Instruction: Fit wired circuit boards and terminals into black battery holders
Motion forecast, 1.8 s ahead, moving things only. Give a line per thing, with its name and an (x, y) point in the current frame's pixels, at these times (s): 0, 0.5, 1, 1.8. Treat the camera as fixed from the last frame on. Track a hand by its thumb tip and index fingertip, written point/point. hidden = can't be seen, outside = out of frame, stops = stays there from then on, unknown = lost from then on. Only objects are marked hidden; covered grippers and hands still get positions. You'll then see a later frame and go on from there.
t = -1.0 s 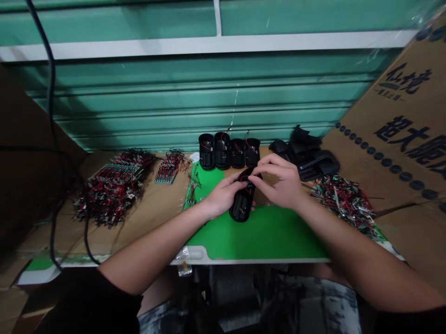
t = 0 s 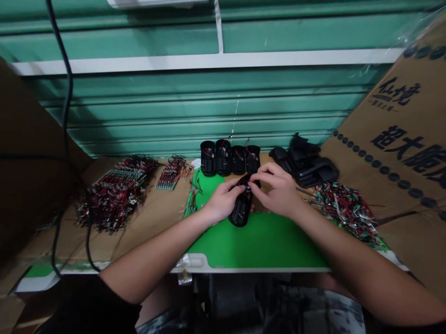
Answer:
black battery holder: (241, 203) (240, 192) stops
left hand: (250, 185)/(252, 182) (241, 177)/(240, 174) (212, 166)/(200, 161) (209, 164)/(204, 166)
right hand: (251, 183)/(248, 183) (240, 219)/(240, 177) (240, 222)/(238, 180) (239, 225)/(237, 184)

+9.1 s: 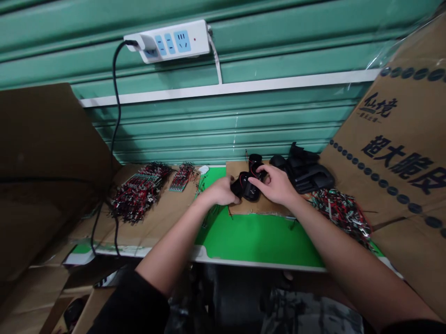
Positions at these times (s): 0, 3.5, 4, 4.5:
black battery holder: (256, 165) (255, 168) (254, 171) (244, 184)
right hand: (250, 179)/(256, 174) (256, 183)/(257, 169) (253, 187)/(250, 174) (262, 181)/(256, 181)

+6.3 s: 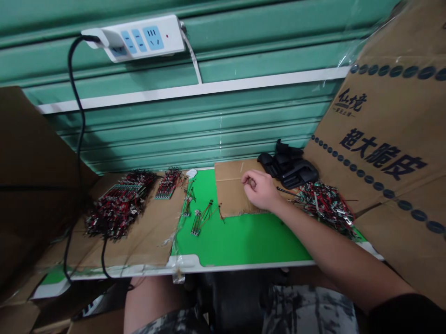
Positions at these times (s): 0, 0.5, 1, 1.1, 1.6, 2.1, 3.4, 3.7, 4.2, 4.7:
black battery holder: hidden hidden hidden hidden (256, 164) (235, 181) (220, 196) stops
small wired circuit board: (196, 228) (196, 228) (196, 228) (196, 228) (196, 228) (193, 233) (208, 185) (215, 180) (218, 182) (221, 184)
right hand: (248, 186)/(244, 185) (256, 181)/(256, 177) (282, 179)/(279, 175) (284, 179)/(280, 175) (259, 168)/(265, 169) (239, 179)/(252, 178) (221, 184)/(226, 181) (226, 180)/(233, 179) (228, 179)/(235, 181) (230, 183)/(235, 184)

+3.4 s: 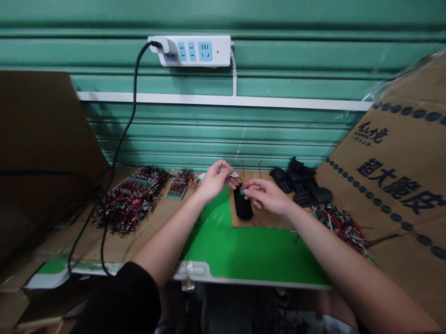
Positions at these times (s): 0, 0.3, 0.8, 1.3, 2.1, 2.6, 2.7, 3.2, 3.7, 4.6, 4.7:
small wired circuit board: (242, 190) (248, 186) (249, 188) (252, 190) (253, 193) (253, 192) (253, 193) (250, 199) (249, 200) (257, 190) (256, 190)
left hand: (239, 165)/(230, 168) (245, 180)/(238, 178) (251, 189)/(245, 187) (253, 193)/(248, 190) (251, 193)/(251, 194) (251, 194)/(251, 194) (251, 194)/(252, 196) (234, 181)/(232, 180) (236, 188)/(234, 192) (249, 191)/(242, 195) (245, 190)/(239, 195)
right hand: (243, 191)/(245, 188) (249, 187)/(253, 187) (250, 187)/(254, 189) (251, 191)/(254, 193) (251, 192)/(256, 193) (251, 192)/(256, 193) (250, 194)/(255, 194) (249, 203)/(253, 201) (250, 202)/(252, 200) (256, 187)/(261, 189) (255, 188)/(262, 189)

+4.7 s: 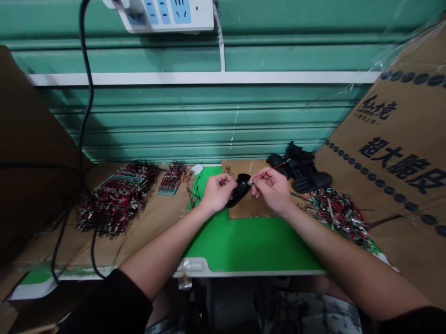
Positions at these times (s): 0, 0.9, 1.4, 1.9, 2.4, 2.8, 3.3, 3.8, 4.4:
small wired circuit board: (251, 182) (246, 185) stops
left hand: (239, 182)/(234, 188) (247, 181)/(239, 184) (246, 178)/(239, 181) (236, 180)/(232, 172) (241, 200)/(238, 180) (241, 182)/(240, 179) (247, 185)/(244, 183) (243, 189)/(243, 185) (243, 189)/(243, 185)
right hand: (251, 179)/(258, 180) (247, 181)/(252, 185) (246, 181)/(244, 183) (247, 183)/(251, 180) (244, 188)/(247, 178) (243, 190)/(245, 181) (243, 189)/(241, 182) (248, 186)/(240, 183) (247, 188)/(240, 183)

